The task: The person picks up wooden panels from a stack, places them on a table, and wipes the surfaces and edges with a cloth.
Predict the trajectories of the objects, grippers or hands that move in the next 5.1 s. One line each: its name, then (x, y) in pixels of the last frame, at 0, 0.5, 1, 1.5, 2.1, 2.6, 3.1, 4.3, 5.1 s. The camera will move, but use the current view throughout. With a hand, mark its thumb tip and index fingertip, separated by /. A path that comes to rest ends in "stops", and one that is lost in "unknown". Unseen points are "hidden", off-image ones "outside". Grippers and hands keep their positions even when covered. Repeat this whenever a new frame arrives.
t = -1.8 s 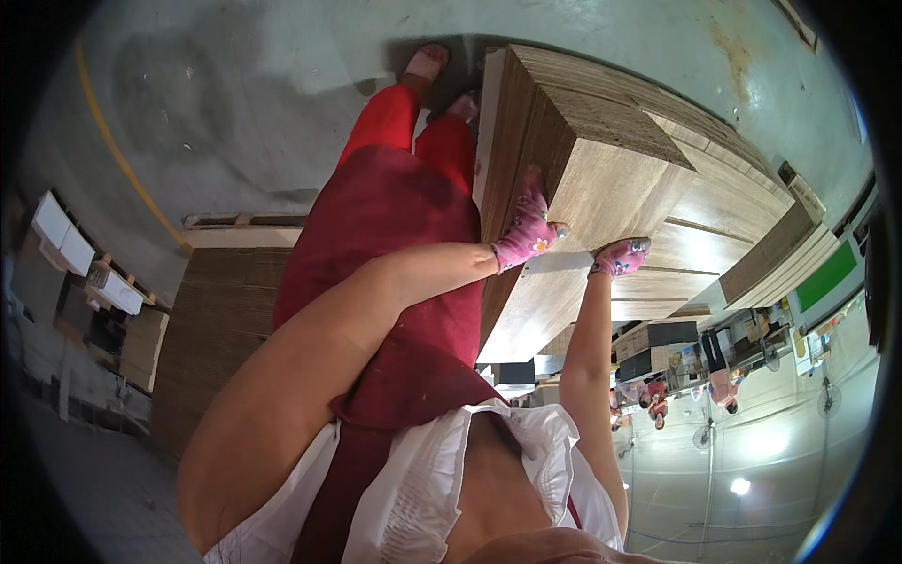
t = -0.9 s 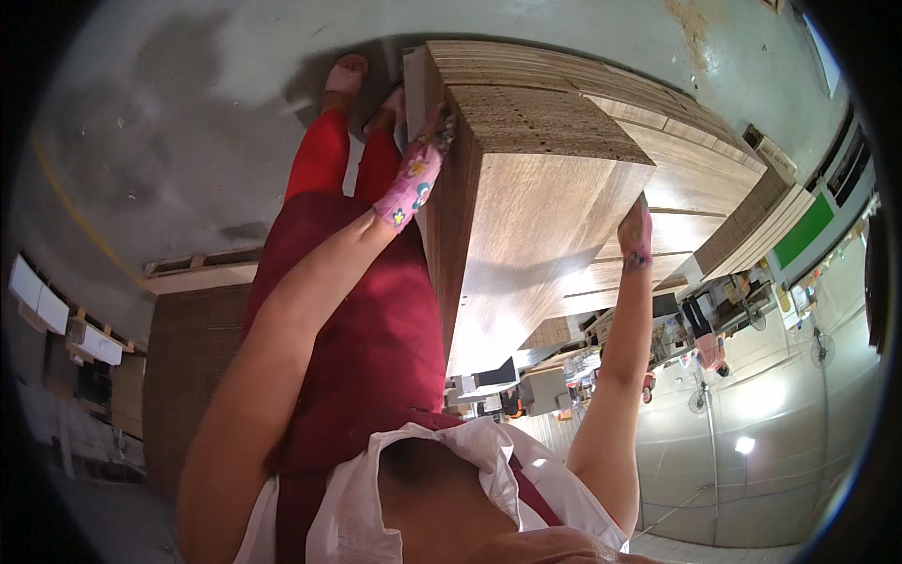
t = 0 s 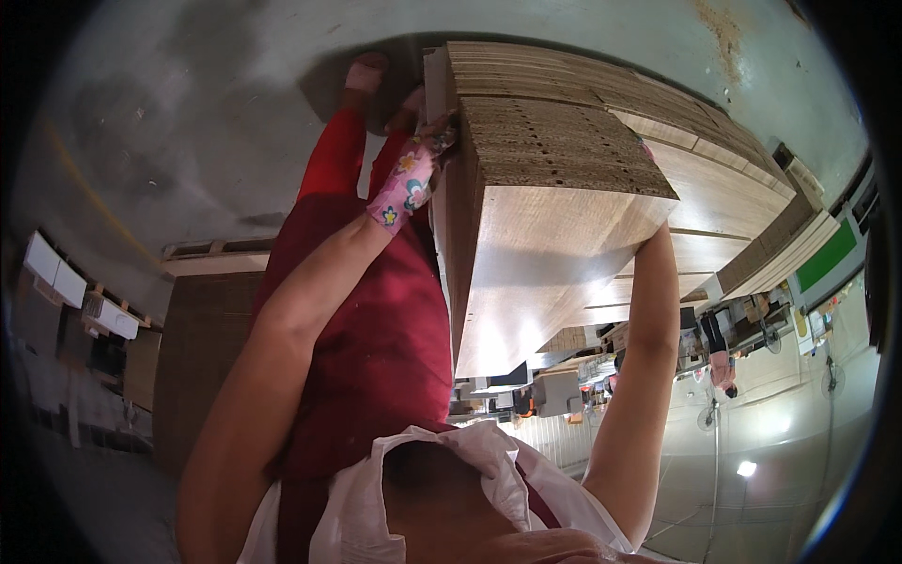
left hand: (441, 129)/(445, 111) (449, 139)/(458, 121) (455, 143)/(467, 122) (440, 127)/(451, 114) (253, 170)/(263, 157) (229, 180)/(254, 155) unknown

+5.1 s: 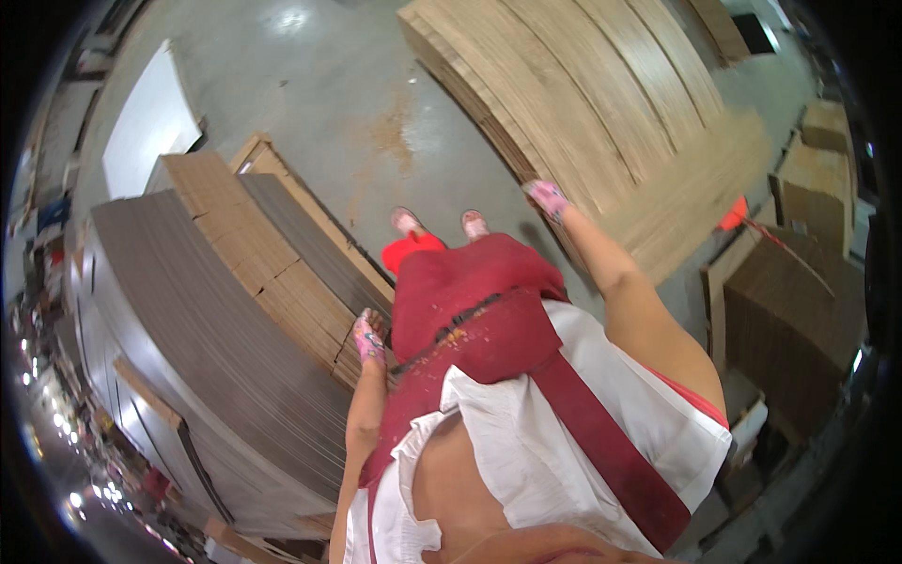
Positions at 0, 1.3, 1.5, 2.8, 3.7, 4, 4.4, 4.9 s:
left hand: (366, 310)/(371, 308) (260, 112)/(269, 113) (258, 74)/(266, 77) (309, 37)/(318, 45) (301, 56)/(311, 63) (290, 67)/(300, 73) stops
right hand: (527, 188)/(527, 195) (427, 59)/(430, 64) (421, 82)/(425, 87) (449, 149)/(442, 148) (447, 145)/(447, 149) (445, 136)/(443, 141) stops

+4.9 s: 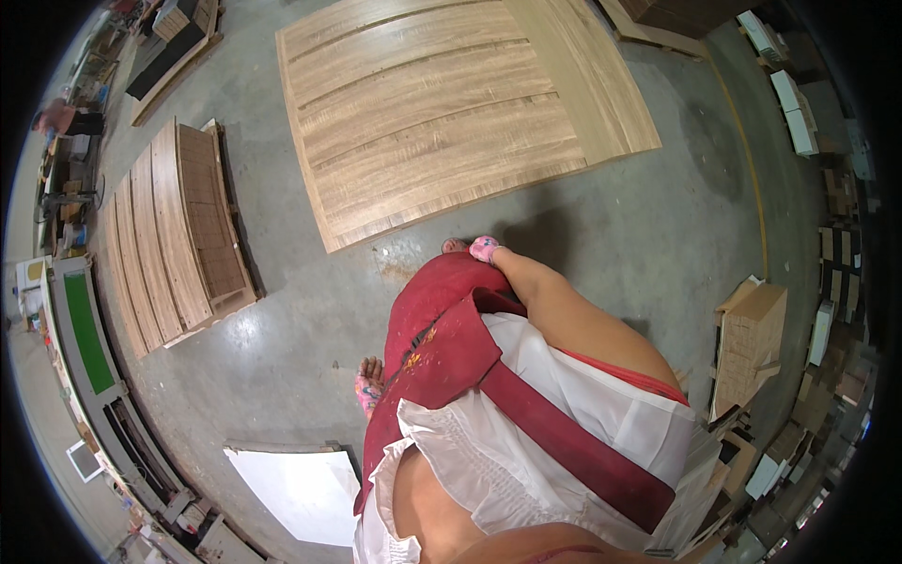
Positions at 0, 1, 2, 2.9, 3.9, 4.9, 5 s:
long oak-look panel with drilled holes: (173, 230) (173, 230) (173, 230) (173, 230) (173, 230) (169, 244) (164, 248)
left hand: (358, 369)/(364, 360) (381, 400)/(385, 392) (352, 420)/(356, 413) (287, 454)/(290, 445) (197, 352)/(201, 350) (185, 332)/(188, 332) (176, 332)/(177, 334)
right hand: (472, 253)/(474, 252) (468, 249)/(470, 252) (356, 259)/(360, 263) (226, 320)/(229, 320) (238, 304)/(248, 292) (189, 254)/(202, 254) (187, 248)/(199, 247)

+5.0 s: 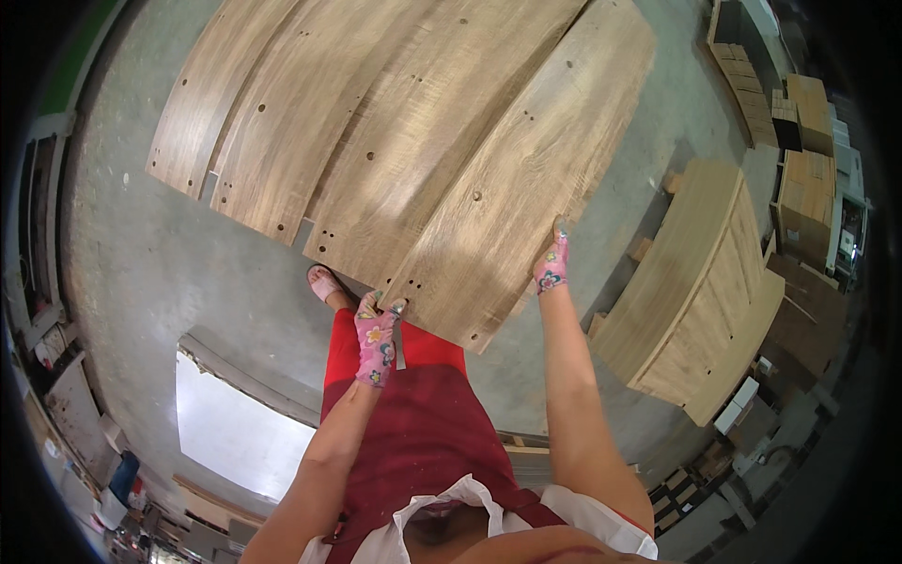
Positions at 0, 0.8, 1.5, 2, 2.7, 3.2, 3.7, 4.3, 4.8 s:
long oak-look panel with drilled holes: (533, 155) (458, 142) (442, 149) (458, 131) (441, 101) (441, 101) (441, 101) hidden hidden
long oak-look panel with drilled holes: (430, 120) (430, 120) (399, 112) (408, 115) hidden hidden hidden hidden hidden
long oak-look panel with drilled holes: (317, 96) (317, 96) (317, 96) (317, 96) (330, 120) (384, 121) (402, 133) (439, 149) (443, 146)
left hand: (402, 303)/(388, 296) (339, 285)/(329, 279) (345, 260)/(337, 257) (326, 248)/(314, 249) (274, 247)/(282, 241) (340, 264)/(349, 265) (393, 291)/(394, 286) (388, 306)/(389, 310) (362, 302)/(361, 295)
right hand: (560, 220)/(548, 219) (492, 202)/(497, 197) (478, 202)/(484, 194) (476, 199)/(498, 188) (374, 140)/(376, 140) (481, 165)/(480, 157) (450, 151)/(459, 144) (465, 207)/(468, 209) (488, 245)/(487, 237)

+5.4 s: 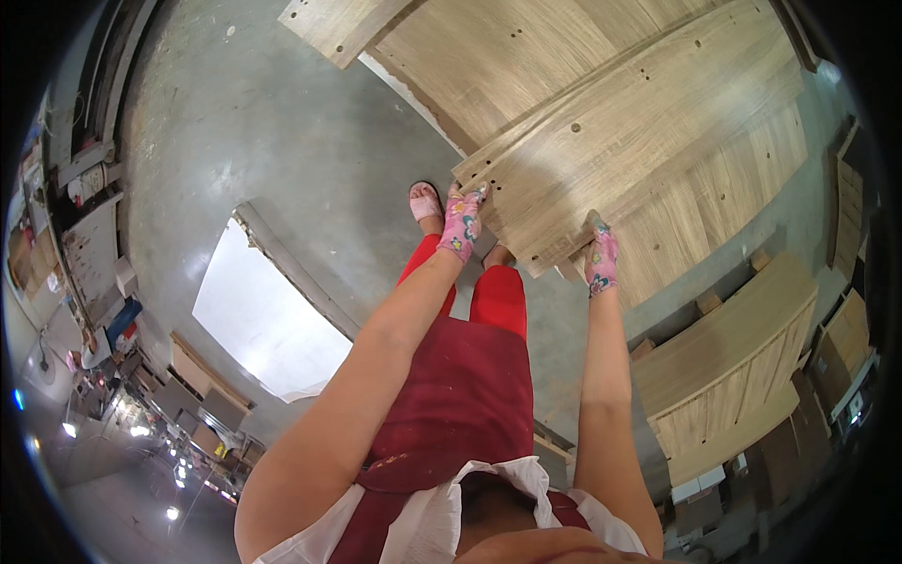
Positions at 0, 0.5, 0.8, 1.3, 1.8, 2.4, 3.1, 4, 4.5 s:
long oak-look panel with drilled holes: (627, 127) (631, 114) (637, 117) (666, 119) (691, 86) (691, 86) hidden hidden hidden
long oak-look panel with drilled holes: (342, 24) (342, 24) (342, 24) outside outside outside (658, 83) (645, 137) (621, 142)
left hand: (485, 182)/(465, 175) (475, 172)/(459, 161) (399, 126)/(391, 130) (335, 49)/(339, 56) (367, 112)/(376, 115) (376, 138)/(389, 137) (478, 172)/(477, 167) (467, 142)/(459, 109) (484, 200)/(470, 157)
right hand: (596, 219)/(595, 214) (582, 214)/(593, 211) (588, 223)/(597, 215) (592, 231)/(602, 231) (515, 57)/(507, 63) (564, 108)/(568, 98) (645, 197)/(648, 191) (573, 249)/(575, 245) (550, 241)/(542, 237)

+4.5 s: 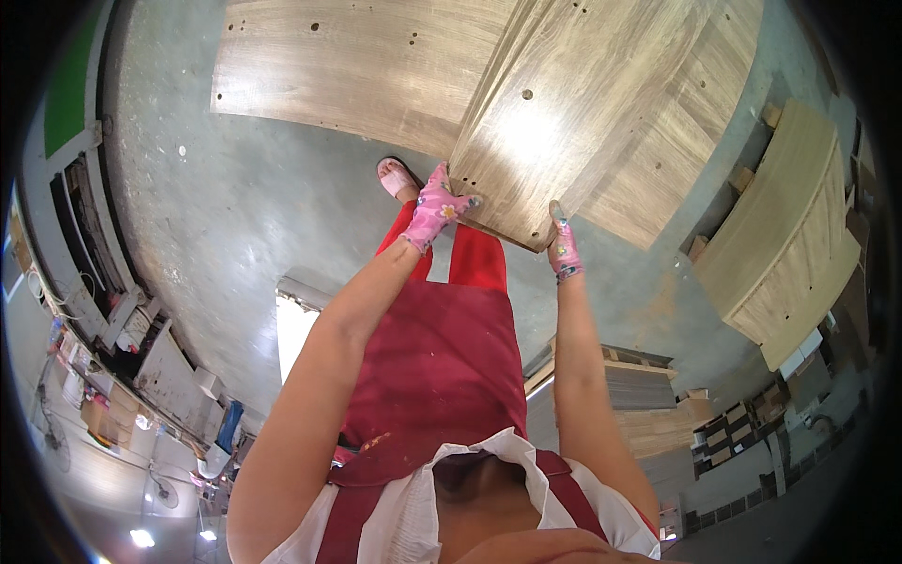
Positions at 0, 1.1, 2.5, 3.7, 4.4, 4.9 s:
long oak-look panel with drilled holes: (571, 92) (326, 54) (154, 46) (84, 175) (189, 112) (85, 186)
left hand: (478, 200)/(447, 165) (358, 185)/(352, 158) (200, 162)/(207, 157) (202, 159)/(216, 156) (212, 162)/(219, 163) (190, 212)/(201, 207)
right hand: (555, 207)/(549, 202) (440, 203)/(435, 198) (459, 4)/(465, 10) (314, 19)/outside (232, 59)/(229, 30) (191, 156)/(188, 128)

